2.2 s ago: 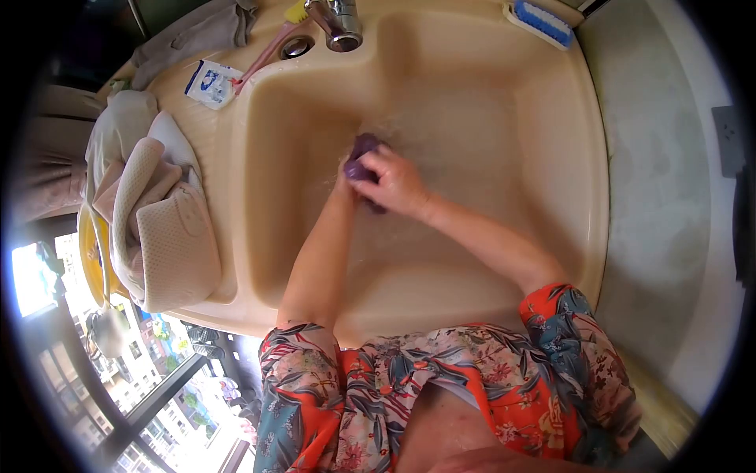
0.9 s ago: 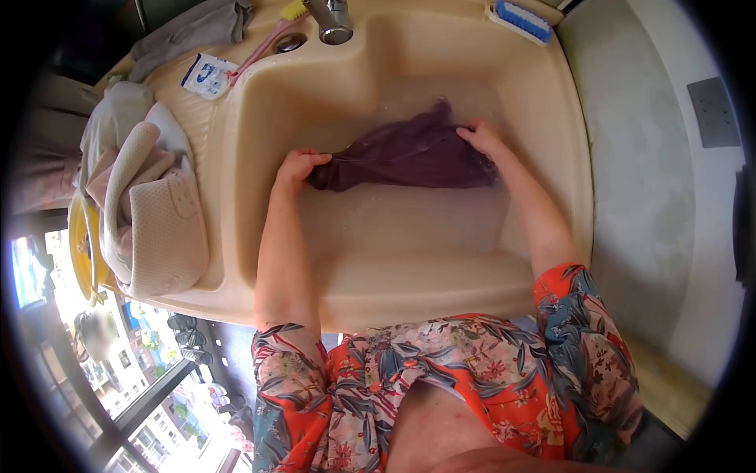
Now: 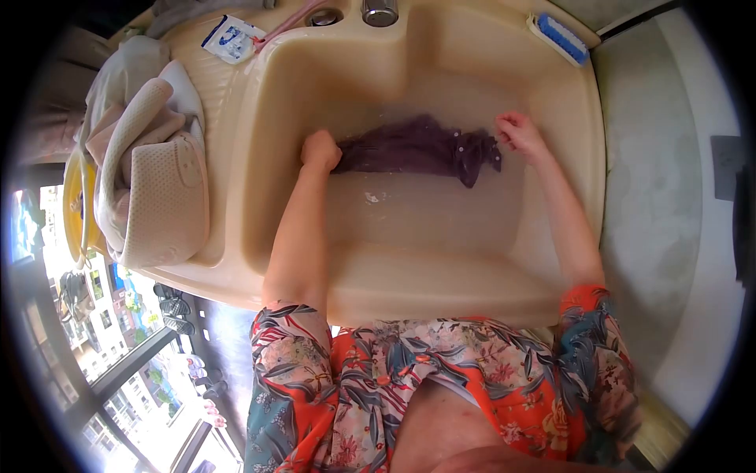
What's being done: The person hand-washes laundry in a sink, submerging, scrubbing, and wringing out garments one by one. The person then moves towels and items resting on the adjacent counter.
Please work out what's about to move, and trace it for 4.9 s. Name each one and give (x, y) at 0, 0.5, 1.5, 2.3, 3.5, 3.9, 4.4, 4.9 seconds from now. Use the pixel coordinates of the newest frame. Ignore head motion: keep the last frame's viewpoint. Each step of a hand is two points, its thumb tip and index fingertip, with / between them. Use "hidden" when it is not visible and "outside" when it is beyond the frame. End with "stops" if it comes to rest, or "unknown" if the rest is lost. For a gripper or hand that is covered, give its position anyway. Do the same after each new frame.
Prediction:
purple garment: (416, 150) (405, 151) (417, 132) (401, 141) (394, 153) (383, 138) (422, 126) (406, 141)
left hand: (329, 149)/(329, 144) (328, 149)/(332, 141) (355, 92)/(358, 94) (355, 99)/(358, 102) (351, 138)/(343, 126) (448, 177)/(427, 163) (399, 94)/(402, 97) (440, 95)/(441, 104)
right hand: (498, 118)/(496, 119) (454, 132)/(453, 125) (478, 109)/(478, 104) (459, 130)/(456, 127) (426, 164)/(433, 157) (450, 127)/(441, 126) (488, 105)/(481, 105) (409, 130)/(417, 121)

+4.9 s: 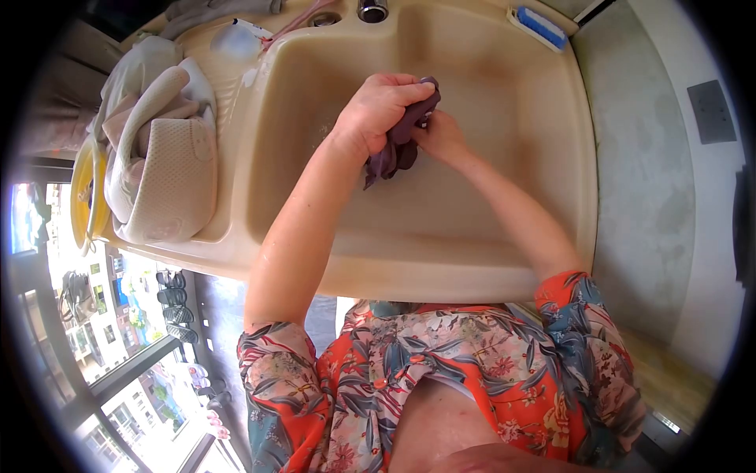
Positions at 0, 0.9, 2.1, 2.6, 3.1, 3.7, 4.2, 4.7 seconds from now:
purple garment: (402, 136) (432, 141) (419, 136) (406, 122) (381, 151) (418, 124) (428, 108) (432, 125)
left hand: (429, 86)/(432, 95) (393, 114)/(396, 119) (417, 137)/(420, 118) (342, 73)/(350, 76) (374, 89)/(381, 86) (407, 125)/(421, 110) (390, 129)/(387, 110) (394, 119)/(396, 125)
right hand: (406, 128)/(413, 120) (464, 90)/(436, 101) (443, 85)/(431, 85) (475, 96)/(471, 103) (386, 147)/(380, 135) (450, 60)/(429, 62) (488, 48)/(468, 49) (483, 60)/(472, 64)

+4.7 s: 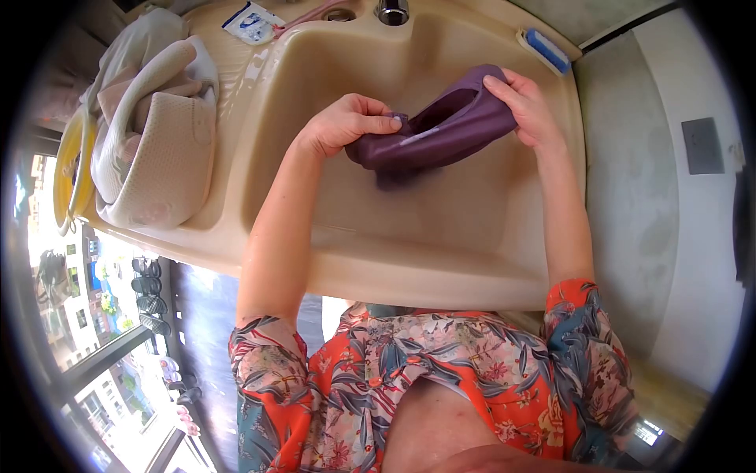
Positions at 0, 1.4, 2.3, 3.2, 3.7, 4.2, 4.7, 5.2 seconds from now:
purple garment: (435, 132) (410, 116) (392, 125) (427, 141) (426, 134) (396, 155) (391, 151) (400, 151)
left hand: (399, 123)/(399, 128) (388, 110)/(396, 108) (358, 82)/(396, 75) (406, 100)/(435, 99) (398, 91)/(436, 90) (341, 86)/(393, 85) (329, 79)/(390, 99) (332, 73)/(398, 94)
right hand: (492, 75)/(480, 77) (374, 133)/(387, 139) (330, 7)/(324, 9) (316, 21)/(318, 10) outside (375, 103)/(374, 93) (386, 119)/(389, 108) (374, 118)/(390, 123)

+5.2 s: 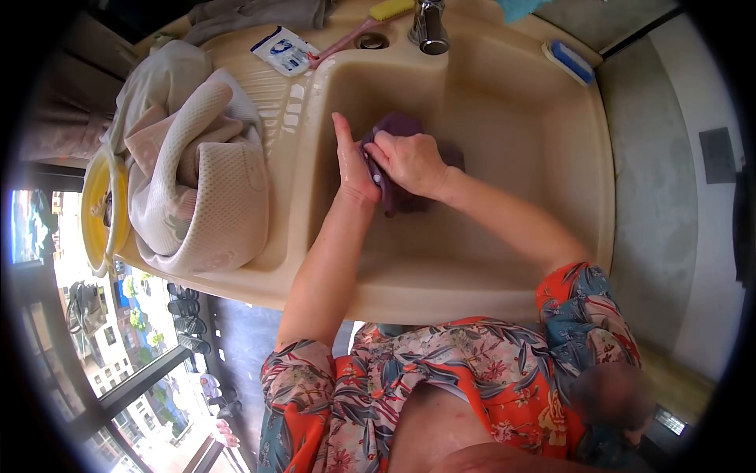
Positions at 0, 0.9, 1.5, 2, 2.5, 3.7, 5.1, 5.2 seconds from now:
purple garment: (399, 177) (399, 183) (431, 181) (411, 189) (415, 201) (419, 199) (411, 178) (412, 178)
left hand: (329, 115)/(392, 124) (332, 115)/(392, 123) (377, 115)/(438, 148) (353, 118)/(401, 120) (372, 125)/(394, 120) (382, 134)/(409, 127) (385, 128)/(411, 122) (391, 130)/(411, 123)
right hand: (373, 150)/(389, 151) (369, 127)/(385, 130) (426, 113)/(436, 132) (379, 131)/(391, 141) (376, 127)/(385, 136) (378, 131)/(392, 139) (407, 147)/(413, 127) (412, 144)/(414, 125)

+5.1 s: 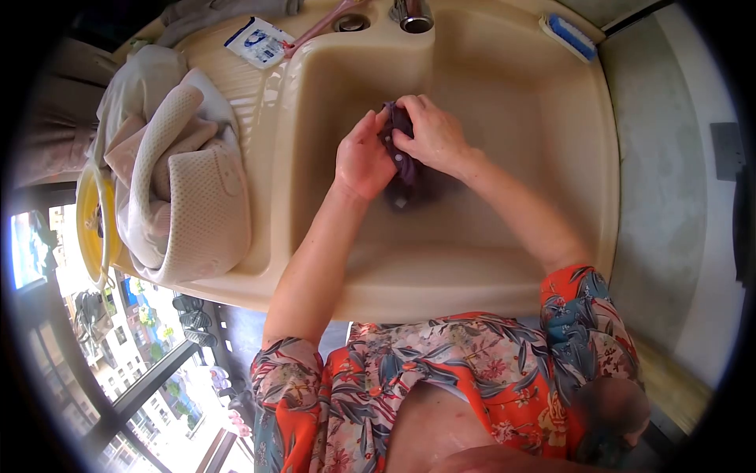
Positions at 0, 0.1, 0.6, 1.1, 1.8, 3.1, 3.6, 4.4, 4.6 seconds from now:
purple garment: (404, 166) (405, 165) (415, 171) (398, 161) (399, 158) (418, 162) (445, 158) (434, 180) (433, 158)
small white soap sliver: hidden hidden (441, 153) (399, 130) (265, 31) hidden hidden hidden hidden
left hand: (373, 114)/(401, 105) (380, 115)/(402, 106) (398, 139)/(400, 132) (358, 124)/(364, 117) (378, 118)/(384, 111) (381, 119)/(389, 124) (378, 109)/(399, 107) (388, 105)/(409, 110) (405, 95)/(417, 120)
right hand: (398, 132)/(404, 110) (403, 129)/(405, 108) (419, 152)/(423, 145) (390, 126)/(386, 121) (257, 29)/(261, 30) (462, 133)/(469, 134) (393, 131)/(402, 128) (389, 103)/(403, 112) (406, 81)/(418, 96)

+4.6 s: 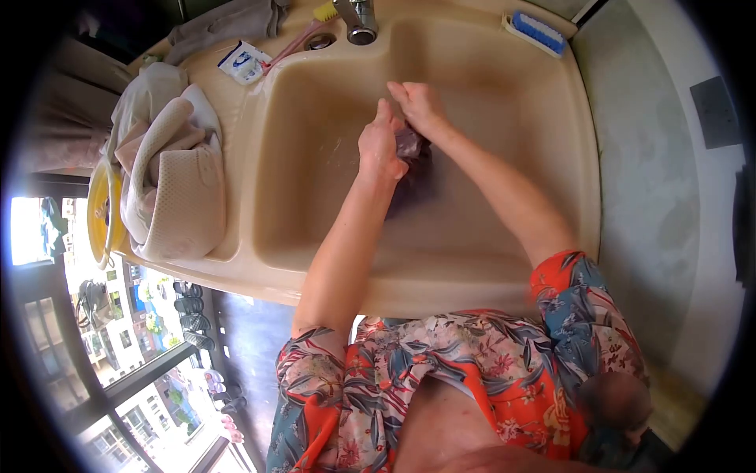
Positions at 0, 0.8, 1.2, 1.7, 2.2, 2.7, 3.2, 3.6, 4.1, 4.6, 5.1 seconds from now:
purple garment: (411, 160) (407, 167) (408, 186) (421, 147) (419, 141) (414, 144) (396, 175) (424, 165) (423, 164) (411, 170) (415, 186)
left hand: (380, 100)/(393, 123) (368, 109)/(382, 123) (368, 111)/(383, 112) (391, 132)/(385, 131) (388, 141)/(389, 140) (381, 133)/(382, 125) (369, 115)/(379, 120) (373, 134)/(392, 133) (410, 129)/(419, 129) (386, 127)/(400, 136) (405, 146)/(420, 150)
right hand: (385, 88)/(398, 103) (371, 95)/(386, 108) (366, 112)/(384, 122) (444, 97)/(463, 106) (478, 104)/(475, 94) (469, 110)/(467, 105) (378, 113)/(380, 126) (377, 128)/(388, 141) (420, 122)/(423, 131) (410, 130)/(410, 131) (412, 135)/(412, 145)

